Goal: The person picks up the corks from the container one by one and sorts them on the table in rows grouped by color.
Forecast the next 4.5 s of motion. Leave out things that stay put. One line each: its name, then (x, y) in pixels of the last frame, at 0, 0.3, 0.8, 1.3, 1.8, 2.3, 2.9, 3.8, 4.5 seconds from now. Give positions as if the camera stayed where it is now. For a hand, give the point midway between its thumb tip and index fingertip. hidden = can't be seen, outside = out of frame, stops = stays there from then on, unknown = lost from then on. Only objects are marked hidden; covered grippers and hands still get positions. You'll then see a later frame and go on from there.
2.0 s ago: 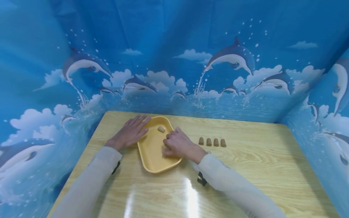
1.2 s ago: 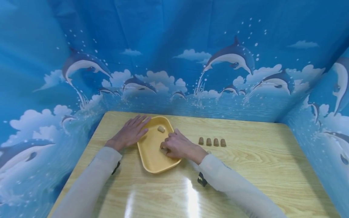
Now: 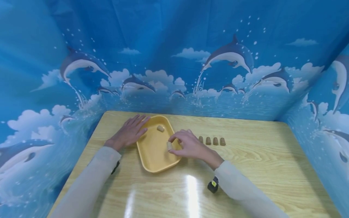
light tan cork: (170, 146) (179, 143) (196, 142) (211, 145) (217, 150) (217, 152) stops
right hand: (169, 147) (179, 144) (194, 143) (210, 147) (216, 150) (217, 153) (216, 155) (216, 155) (205, 138)

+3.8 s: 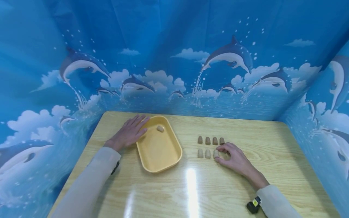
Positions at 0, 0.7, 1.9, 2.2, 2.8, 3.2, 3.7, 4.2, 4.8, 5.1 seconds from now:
right hand: (215, 154) (205, 138) (163, 130) (161, 130) (157, 127) (158, 127) (156, 131) (158, 138) stops

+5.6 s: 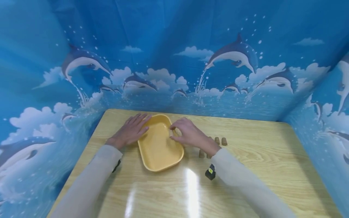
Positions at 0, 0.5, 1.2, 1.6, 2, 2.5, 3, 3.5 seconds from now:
light tan cork: (171, 133) (186, 133) (207, 141) (215, 145) (221, 147) (226, 151) (226, 154) (226, 154)
right hand: (169, 134) (184, 134) (205, 141) (214, 146) (220, 148) (225, 152) stops

